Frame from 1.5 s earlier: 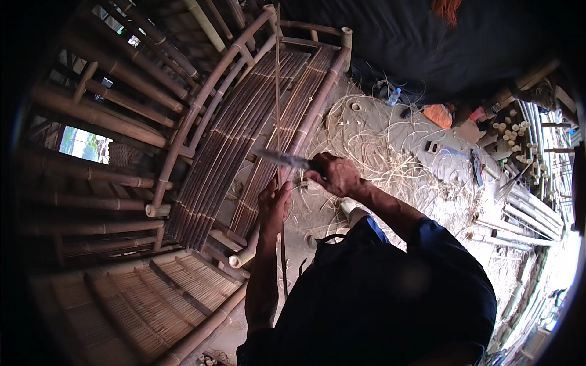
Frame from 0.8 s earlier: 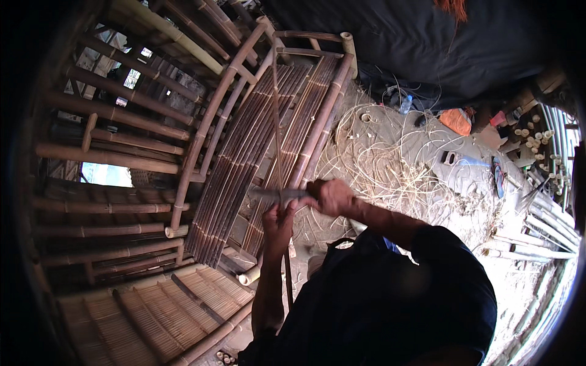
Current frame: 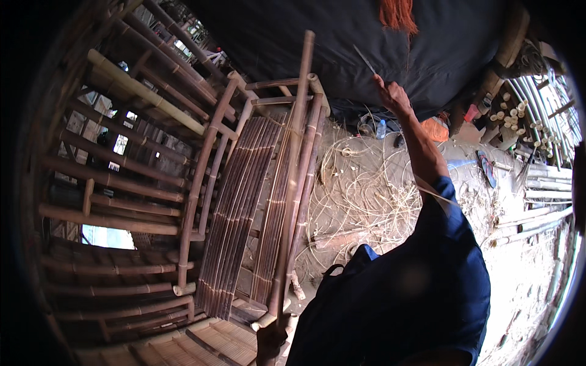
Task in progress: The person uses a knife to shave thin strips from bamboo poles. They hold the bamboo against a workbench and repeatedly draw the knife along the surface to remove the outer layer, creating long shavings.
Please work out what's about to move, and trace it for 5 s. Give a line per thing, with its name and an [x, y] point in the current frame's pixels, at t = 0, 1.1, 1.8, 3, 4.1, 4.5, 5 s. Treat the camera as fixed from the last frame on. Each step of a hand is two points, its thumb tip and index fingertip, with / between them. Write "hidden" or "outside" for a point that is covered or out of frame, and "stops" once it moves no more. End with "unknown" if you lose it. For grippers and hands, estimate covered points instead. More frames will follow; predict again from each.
large knife: [371, 69] [326, 127] [374, 76] [346, 103] [333, 120] [325, 166] [334, 167]
long thin bamboo strip: [290, 188] [302, 217] [282, 206] [314, 214] [311, 207] [307, 217] [310, 219]
left hand: [289, 322]/[286, 312] [319, 293]/[291, 259] [287, 316]/[279, 304] [303, 329]/[295, 312] [311, 298]/[297, 279] [312, 293]/[299, 276] [304, 301]/[299, 289]
right hand: [372, 81]/[385, 93] [328, 141]/[340, 146] [376, 86]/[385, 104] [352, 108]/[369, 119] [340, 128]/[351, 132] [334, 173]/[346, 171] [338, 175]/[352, 168]

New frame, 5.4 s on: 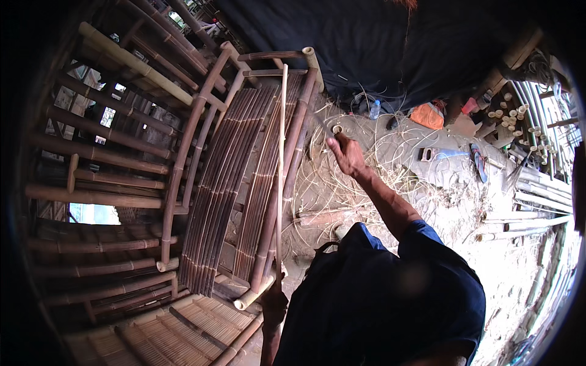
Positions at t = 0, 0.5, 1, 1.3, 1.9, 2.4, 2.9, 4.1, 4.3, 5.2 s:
large knife: [330, 131] [353, 81] [332, 124] [324, 120] [300, 236] [288, 263] [282, 240] [282, 204] [287, 170] [341, 137]
long thin bamboo strip: [280, 188] [295, 195] [304, 186] [302, 194] [244, 226] [278, 318] [284, 295] [271, 218] [275, 209] [320, 204]
left hand: [285, 281]/[281, 269] [285, 288]/[281, 277] [290, 284]/[286, 274] [293, 285]/[290, 277] [268, 290]/[263, 287] [276, 312]/[275, 304] [293, 314]/[290, 306] [288, 264]/[280, 246] [290, 288]/[283, 271] [279, 310]/[272, 299]
right hand: [326, 143]/[335, 146] [349, 83]/[357, 92] [321, 133]/[318, 141] [314, 139]/[315, 142] [308, 250]/[311, 246] [286, 277]/[294, 279] [276, 258]/[284, 259] [292, 201]/[311, 195] [295, 185]/[311, 180] [324, 143]/[323, 152]

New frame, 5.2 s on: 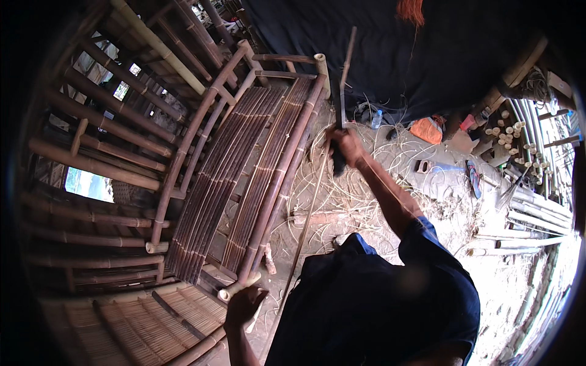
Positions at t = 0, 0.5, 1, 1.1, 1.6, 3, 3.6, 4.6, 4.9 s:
large knife: [342, 126] [276, 194] [301, 132] [314, 116] [348, 179] [293, 192] [343, 100] [284, 178] [292, 144]
long thin bamboo strip: [317, 188] [276, 177] [285, 190] [287, 197] [292, 233] [284, 193] [311, 181] [281, 188] [280, 194]
left hand: [267, 291]/[261, 280] [282, 212]/[283, 205] [280, 259]/[279, 248] [278, 267]/[277, 257] [286, 256]/[292, 252] [299, 237]/[292, 225] [296, 287]/[286, 269] [285, 214]/[283, 205] [283, 244]/[281, 232]
right hand: [326, 130]/[324, 139] [290, 189]/[308, 172] [318, 138]/[336, 135] [322, 130]/[341, 132] [337, 180]/[337, 192] [303, 198]/[317, 195] [340, 120]/[355, 127] [297, 185]/[312, 174] [304, 155]/[321, 154]

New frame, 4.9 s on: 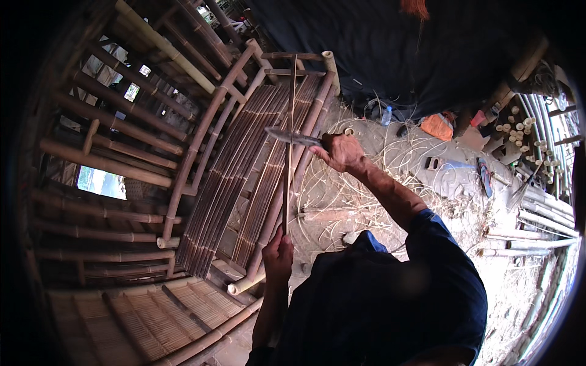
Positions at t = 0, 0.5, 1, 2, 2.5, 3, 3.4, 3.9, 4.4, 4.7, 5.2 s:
large knife: [301, 139] [329, 111] [365, 196] [335, 160] [300, 228] [347, 112] [301, 222] [335, 132] [318, 163] [342, 91] [369, 92]
long thin bamboo strip: [287, 188] [298, 206] [314, 225] [319, 205] [299, 209] [329, 195] [305, 199] [318, 187] [308, 192] [309, 179] [335, 190]
left hand: [288, 237]/[287, 224] [287, 282]/[285, 269] [308, 245]/[306, 236] [307, 246]/[311, 251] [302, 232]/[306, 236] [303, 276]/[304, 272] [312, 220]/[309, 224] [305, 269]/[299, 252] [299, 284]/[293, 267] [287, 302]/[281, 286] [302, 268]/[297, 251]
right hand: [312, 149]/[330, 149] [338, 121]/[348, 124] [355, 201]/[352, 205] [339, 173]/[354, 171] [310, 235]/[321, 223] [348, 125]/[363, 131] [313, 225]/[327, 219] [338, 146]/[355, 150] [329, 167]/[339, 161] [354, 98]/[373, 102] [359, 92]/[357, 98]

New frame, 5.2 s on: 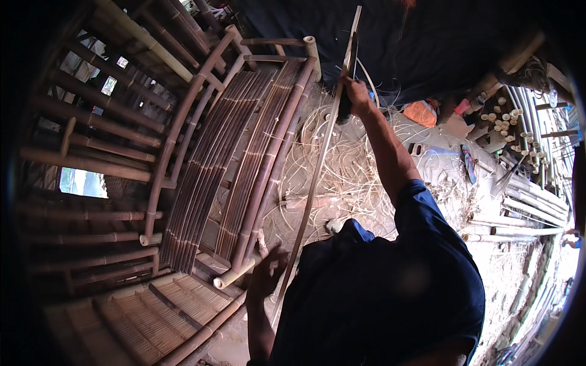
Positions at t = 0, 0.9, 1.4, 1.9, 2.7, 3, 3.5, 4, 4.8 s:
large knife: [350, 77] [314, 100] [317, 112] [287, 112] [278, 158] [300, 128] [303, 147] [293, 209] [348, 146]
long thin bamboo strip: [316, 178] [293, 180] [300, 188] [278, 205] [274, 225] [285, 232] [284, 249] [284, 250] [251, 240]
left hand: [287, 262]/[281, 244] [295, 260]/[286, 241] [287, 267]/[293, 255] [278, 250]/[283, 241] [279, 248]/[277, 240] [282, 273]/[281, 256] [286, 281]/[285, 267] [287, 270]/[287, 261] [260, 270]/[250, 260]
right hand: [339, 77]/[337, 83] [320, 106]/[336, 111] [306, 119]/[305, 126] [293, 127]/[313, 117] [285, 166]/[303, 166] [305, 134]/[325, 130] [315, 150]/[334, 154] [299, 213]/[311, 197] [341, 152]/[349, 163]

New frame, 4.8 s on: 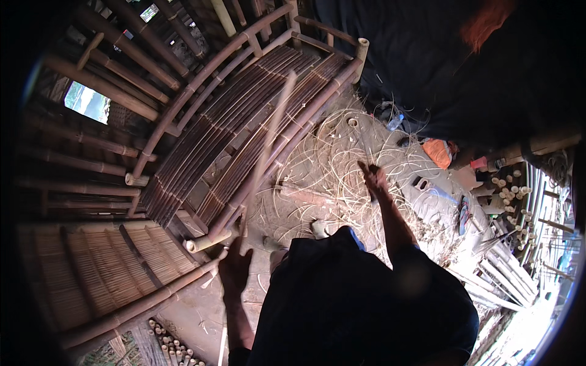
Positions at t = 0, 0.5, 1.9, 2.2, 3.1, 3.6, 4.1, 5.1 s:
large knife: [369, 160] [298, 191] [276, 85] [278, 77] [268, 95] [237, 137] [241, 139] [309, 153]
long thin bamboo strip: [245, 220] [169, 191] [229, 116] [226, 105] [234, 124] [228, 156] [225, 173] [242, 157]
left hand: [245, 252]/[238, 240] [80, 238]/[81, 216] [155, 176]/[154, 175] [159, 155]/[157, 155] [178, 175]/[185, 177] [194, 188]/[202, 186] [209, 195]/[215, 196] [228, 177]/[220, 178]
right hand: [360, 164]/[363, 176] [297, 205]/[303, 208] [266, 87]/[265, 91] [271, 83]/[268, 86] [264, 102]/[269, 104] [241, 139]/[248, 135] [243, 143]/[247, 136] [309, 162]/[316, 158]

